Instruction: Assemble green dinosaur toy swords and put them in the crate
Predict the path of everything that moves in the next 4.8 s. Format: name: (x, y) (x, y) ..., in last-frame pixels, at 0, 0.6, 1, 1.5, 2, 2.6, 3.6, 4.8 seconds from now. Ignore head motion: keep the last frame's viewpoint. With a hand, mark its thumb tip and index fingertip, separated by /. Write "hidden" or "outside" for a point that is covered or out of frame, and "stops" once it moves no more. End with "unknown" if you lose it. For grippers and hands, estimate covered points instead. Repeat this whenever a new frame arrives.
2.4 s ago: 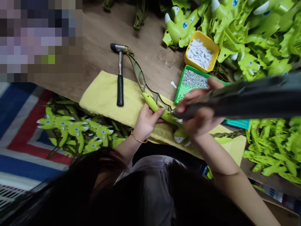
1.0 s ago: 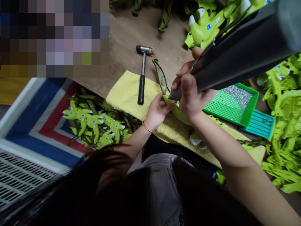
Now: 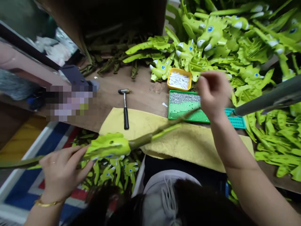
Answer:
assembled green dinosaur toy: (107, 146) (123, 131) (130, 116) (134, 115) (134, 114) (118, 132) (103, 178) (120, 151)
small black-handled hammer: (126, 108) (126, 108) (126, 108) (126, 108) (126, 108) (126, 108) (141, 131) hidden
small white plastic piece: hidden hidden (141, 121) (137, 126) (138, 128) hidden hidden hidden
left hand: (97, 158)/(94, 149) (122, 148)/(122, 152) (130, 132)/(134, 137) (135, 131)/(138, 134) (136, 131)/(138, 135) (117, 149)/(116, 149) (101, 195)/(84, 211) (117, 166)/(105, 164)
right hand: (200, 80)/(193, 75) (176, 74)/(174, 73) (143, 118)/(144, 118) (135, 129)/(141, 126) (134, 128)/(142, 124) (147, 102)/(148, 100) (151, 138)/(148, 126) unknown

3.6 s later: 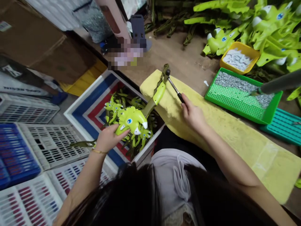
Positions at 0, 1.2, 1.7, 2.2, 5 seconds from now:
assembled green dinosaur toy: (132, 121) (148, 109) (121, 124) (132, 114) hidden
small black-handled hammer: (178, 93) hidden hidden (195, 99) (177, 87)
left hand: (128, 131)/(116, 134) (142, 119)/(134, 114) (124, 132)/(120, 134) (123, 123)/(117, 120) (279, 184)/outside

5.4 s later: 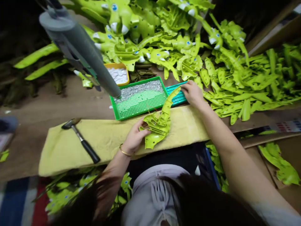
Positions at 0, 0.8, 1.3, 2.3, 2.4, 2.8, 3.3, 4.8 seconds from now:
green dinosaur shell half: (158, 124) (128, 135) (127, 149) (147, 130) (150, 130) (162, 124) (161, 124) (168, 118)
thin metal spring: hidden hidden hidden (182, 84) (193, 84) (166, 109) (165, 107) hidden
left hand: (152, 131)/(152, 119) (113, 141)/(119, 133) (113, 153)/(121, 142) (139, 129)/(144, 122) (145, 127)/(149, 121) (162, 120)/(163, 114) (161, 119)/(163, 114) (160, 124)/(157, 110)
right hand: (182, 89)/(180, 88) (162, 101)/(161, 104) (157, 102)/(159, 102) (174, 85)/(171, 85) (188, 87)/(186, 82) (166, 115)/(164, 115) (164, 116)/(163, 116) (182, 127)/(178, 122)

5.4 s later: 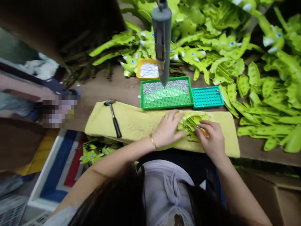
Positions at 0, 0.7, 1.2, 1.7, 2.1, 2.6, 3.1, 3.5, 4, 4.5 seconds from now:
green dinosaur shell half: (190, 124) (183, 123) (182, 125) (180, 127) (188, 122) (180, 124) (179, 124) (178, 124) (179, 123) (186, 122)
dark olive plastic blade: hidden hidden hidden (134, 100) (148, 120) (147, 122) (148, 118) (149, 118) (151, 119) (151, 119)
right hand: (196, 128)/(196, 128) (191, 126)/(194, 124) (190, 126)/(194, 123) (190, 127)/(189, 122) (185, 140)/(184, 136) (181, 124)/(178, 118) (180, 125)/(178, 120) (182, 126)/(181, 119) (180, 125)/(179, 119) (181, 132)/(179, 130)

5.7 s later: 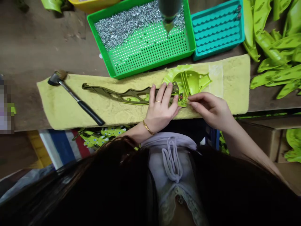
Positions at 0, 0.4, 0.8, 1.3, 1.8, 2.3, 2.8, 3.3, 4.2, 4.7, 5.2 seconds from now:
green dinosaur shell half: (184, 83) (187, 82) (188, 81) (184, 79) (181, 78) (181, 78) (179, 78) hidden hidden hidden (177, 96)
dark olive plastic blade: (131, 95) (130, 96) (129, 95) (123, 92) (122, 92) (120, 88) (119, 88) (119, 89) (119, 89) (119, 89) (104, 87)
left hand: (181, 108)/(179, 99) (182, 98)/(177, 100) (184, 96)/(177, 99) (179, 93)/(171, 96) (179, 92)/(172, 95) (172, 95)/(172, 94) (167, 99)/(172, 92) (215, 67)/(206, 37) (122, 106)/(120, 101) (122, 105)/(121, 101) (121, 84)/(122, 87)
right hand: (191, 104)/(188, 102) (188, 101)/(188, 100) (186, 104)/(184, 103) (181, 100)/(180, 101) (182, 99)/(181, 98) (188, 82)/(191, 78) outside (214, 105)/(227, 75) (191, 91)/(187, 61) (188, 93)/(182, 64) (191, 86)/(191, 68)

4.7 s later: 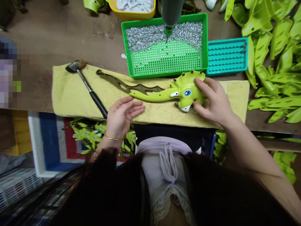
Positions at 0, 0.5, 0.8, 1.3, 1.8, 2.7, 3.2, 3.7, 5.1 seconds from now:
green dinosaur shell half: hidden (185, 104) (189, 101) (196, 94) (172, 92) (192, 108) (196, 116) (196, 121) hidden
dark olive plastic blade: (134, 89) (123, 84) (129, 83) (134, 90) (135, 87) (138, 80) hidden hidden (135, 80)
green dinosaur shell half with blue eye: (185, 93) (189, 93) (203, 92) (226, 90) (189, 88) (267, 107) hidden hidden (219, 82)
left hand: (134, 103)/(133, 99) (139, 84)/(138, 87) (128, 86)/(125, 85) (169, 97)/(178, 89) (164, 96)/(169, 85) (169, 121)/(192, 84) (191, 121)/(213, 109) (188, 126)/(215, 111) (191, 93)/(195, 77)
right hand: (195, 103)/(195, 78) (200, 98)/(200, 82) (219, 83)/(212, 97) (209, 109)/(210, 90) (175, 95)/(173, 84) (199, 117)/(206, 96) (201, 122)/(208, 102) (200, 131)/(216, 102) unknown

